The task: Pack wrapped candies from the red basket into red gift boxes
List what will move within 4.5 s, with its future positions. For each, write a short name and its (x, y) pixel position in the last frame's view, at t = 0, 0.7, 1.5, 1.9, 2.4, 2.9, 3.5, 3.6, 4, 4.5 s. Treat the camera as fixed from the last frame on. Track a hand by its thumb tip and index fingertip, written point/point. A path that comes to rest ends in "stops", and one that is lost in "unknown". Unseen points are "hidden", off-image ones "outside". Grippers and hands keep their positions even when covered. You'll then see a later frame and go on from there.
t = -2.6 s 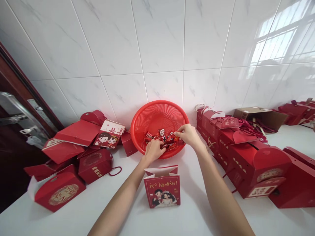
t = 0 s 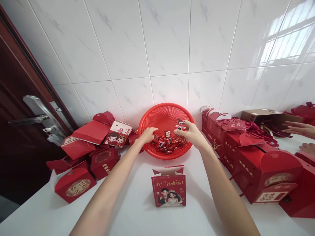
red gift box with bride and groom picture: (169, 189) (169, 189) (172, 187) (175, 183) (174, 184) (175, 183) (171, 174) (169, 169) (170, 166) (170, 165)
handful of red wrapped candies: (181, 126) (179, 125) (179, 146) (172, 156) (168, 162) (170, 163) hidden hidden hidden hidden
left hand: (152, 135)/(159, 130) (159, 129)/(157, 128) (162, 177)/(168, 176) (166, 176)/(172, 167) (166, 178)/(173, 163) (165, 179)/(173, 162) (163, 160)/(168, 149) (160, 153)/(162, 139) (155, 148)/(157, 139) (160, 152)/(159, 140)
right hand: (173, 130)/(176, 126) (174, 125)/(173, 123) (172, 150)/(172, 144) (168, 162)/(165, 154) (176, 161)/(163, 161) (166, 164)/(161, 163) (174, 149)/(170, 142) (173, 147)/(170, 140) (173, 145)/(173, 143) (172, 136)/(180, 145)

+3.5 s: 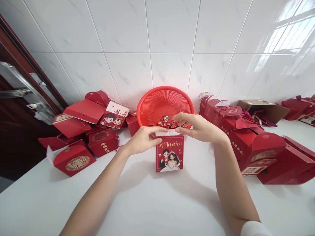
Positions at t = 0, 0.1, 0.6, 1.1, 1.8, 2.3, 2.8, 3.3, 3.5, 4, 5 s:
red gift box with bride and groom picture: (169, 153) (168, 148) (169, 145) (169, 144) (197, 112) outside hidden hidden hidden hidden hidden
plain red gift box with oval window: (86, 111) (86, 111) (86, 111) (86, 111) (86, 111) (86, 111) (86, 111) (86, 111) (83, 110) (82, 111) (158, 148)
left hand: (163, 139)/(168, 129) (161, 132)/(162, 119) (158, 126)/(158, 118) (162, 130)/(160, 120) (150, 119)/(153, 108) (151, 118)/(150, 116) (150, 121)/(151, 118) (92, 112)/(71, 106) (95, 116)/(69, 116) (93, 117)/(76, 115) (163, 122)/(161, 116)
right hand: (175, 128)/(171, 122) (175, 126)/(171, 121) (175, 124)/(175, 123) (176, 114)/(181, 124) (229, 88)/(225, 97) outside unknown

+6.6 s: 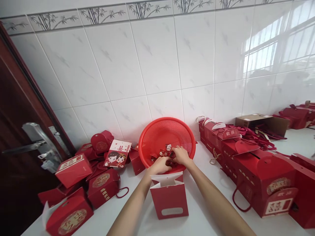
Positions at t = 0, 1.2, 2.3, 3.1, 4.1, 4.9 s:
red plastic basket: (167, 144) (171, 162) (174, 171) stops
left hand: (169, 168)/(174, 163) (175, 182)/(177, 176) (171, 188)/(173, 187) (175, 170)/(177, 163) (170, 173)/(174, 162) (169, 184)/(171, 185)
right hand: (173, 159)/(171, 152) (181, 154)/(183, 155) (189, 169)/(186, 171) (181, 169)/(181, 167) (182, 172)/(182, 173) (181, 169)/(182, 170)

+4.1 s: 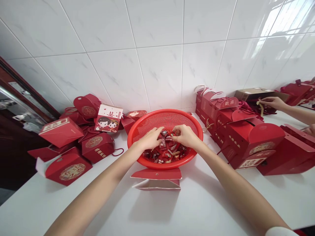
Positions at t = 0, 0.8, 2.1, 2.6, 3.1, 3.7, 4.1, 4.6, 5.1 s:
handful of red wrapped candies: hidden hidden hidden hidden hidden (179, 122) (168, 130) (169, 127) (169, 126)
left hand: (161, 138)/(165, 129) (160, 147)/(162, 147) (153, 146)/(155, 146) (179, 147)/(184, 148) (168, 146)/(178, 139) (177, 136)/(168, 137) (172, 120)/(163, 128) (171, 121)/(168, 125) (170, 121)/(166, 127)
right hand: (173, 138)/(173, 138) (172, 135)/(173, 136) (172, 128)/(172, 129) (177, 120)/(177, 121) (178, 119)/(178, 120) (177, 119)/(178, 120) (170, 128)/(172, 128) (173, 129)/(174, 122) (172, 130)/(173, 124)

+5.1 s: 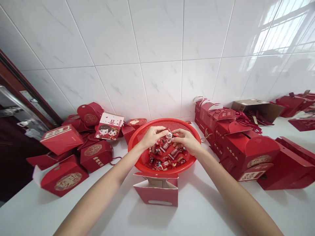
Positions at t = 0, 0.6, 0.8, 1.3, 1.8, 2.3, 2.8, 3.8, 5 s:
handful of red wrapped candies: (169, 136) (169, 141) (170, 140) (168, 141) (170, 138) (171, 132) (173, 131) stops
left hand: (170, 131)/(166, 137) (169, 136)/(170, 137) (173, 138)/(172, 140) (171, 133)/(167, 137) (169, 130)/(171, 131) (157, 145)/(162, 143) unknown
right hand: (171, 141)/(172, 134) (171, 144)/(170, 135) (170, 147)/(168, 132) (167, 135)/(170, 137) (169, 137)/(176, 135) (171, 134)/(174, 129) (175, 133)/(177, 131) (176, 133)/(177, 130) (176, 132)/(177, 129)

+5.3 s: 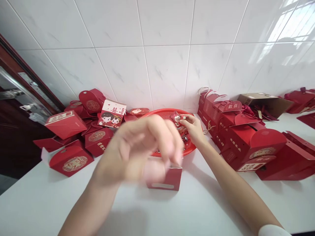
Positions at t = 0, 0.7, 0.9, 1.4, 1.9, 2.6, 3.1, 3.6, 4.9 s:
handful of red wrapped candies: (179, 119) (178, 117) (179, 115) (184, 114) (186, 114) (190, 112) (190, 112) (185, 114) (175, 145)
small red wrapped candy: hidden hidden hidden hidden hidden hidden hidden (169, 119) (222, 195)
right hand: (179, 120)/(180, 118) (178, 119)/(179, 115) (180, 118)/(180, 113) (185, 117)/(185, 113) (188, 117)/(185, 113) (191, 114)/(190, 112) (191, 114)/(190, 110) (189, 115)/(186, 111) (180, 149)/(176, 146)

